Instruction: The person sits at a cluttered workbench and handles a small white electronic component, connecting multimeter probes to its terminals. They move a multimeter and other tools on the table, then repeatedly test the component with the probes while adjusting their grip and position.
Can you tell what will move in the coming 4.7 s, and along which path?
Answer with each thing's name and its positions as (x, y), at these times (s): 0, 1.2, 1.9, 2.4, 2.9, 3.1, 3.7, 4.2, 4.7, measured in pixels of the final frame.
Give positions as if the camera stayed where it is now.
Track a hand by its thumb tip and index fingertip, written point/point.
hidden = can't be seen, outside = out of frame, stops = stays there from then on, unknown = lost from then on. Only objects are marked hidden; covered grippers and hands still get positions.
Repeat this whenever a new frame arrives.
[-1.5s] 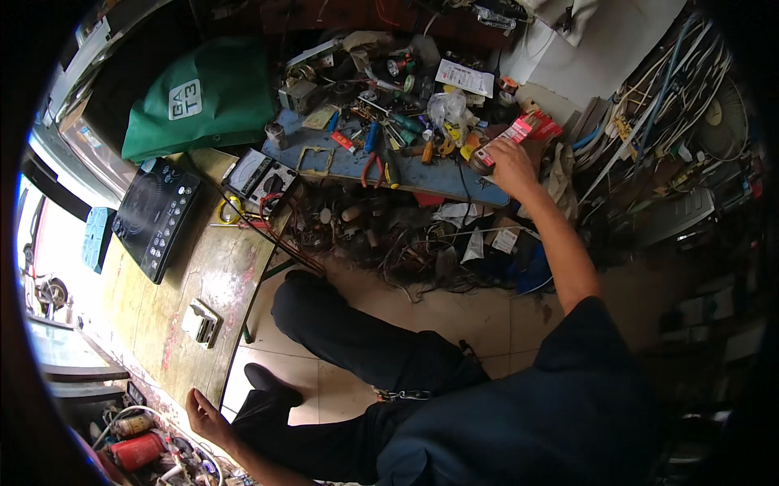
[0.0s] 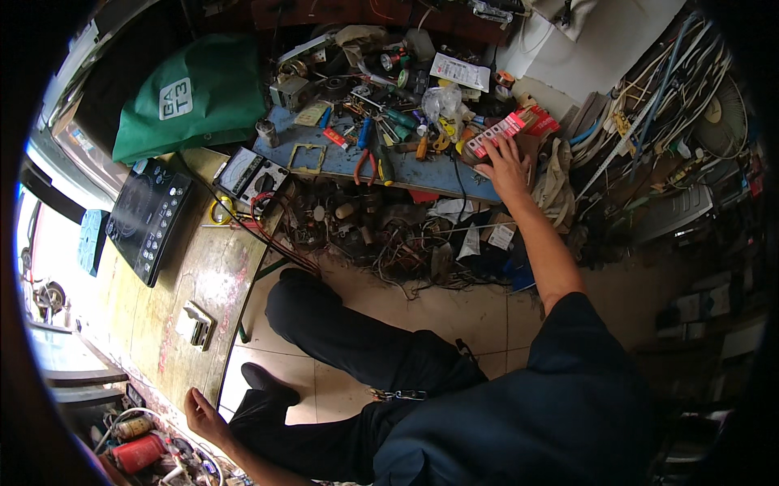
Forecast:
left hand: (194, 391)/(190, 389) (187, 406)/(186, 404) (192, 410)/(204, 412) (271, 421)/(239, 407) (282, 461)/(292, 418) (312, 451)/(309, 425) (334, 442)/(339, 436) (336, 435)/(346, 439) (295, 430)/(296, 424)
right hand: (480, 167)/(484, 140) (412, 218)/(399, 230) (399, 205)/(359, 219) (290, 314)/(270, 298) (280, 430)/(268, 420) (278, 411)/(269, 406) (291, 365)/(289, 359) (351, 271)/(344, 269) (349, 272)/(342, 265)

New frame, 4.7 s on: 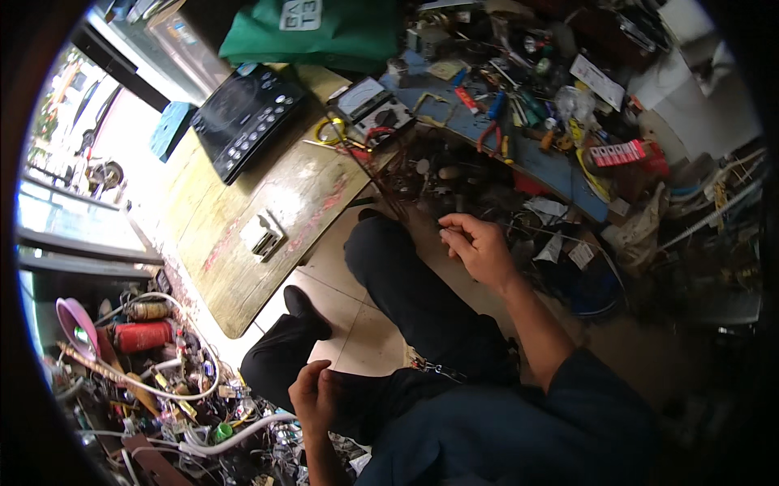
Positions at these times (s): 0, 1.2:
dark red flat sheet: (632, 181) (640, 163)
right hand: (448, 233)/(442, 223) (645, 174)/(649, 178)

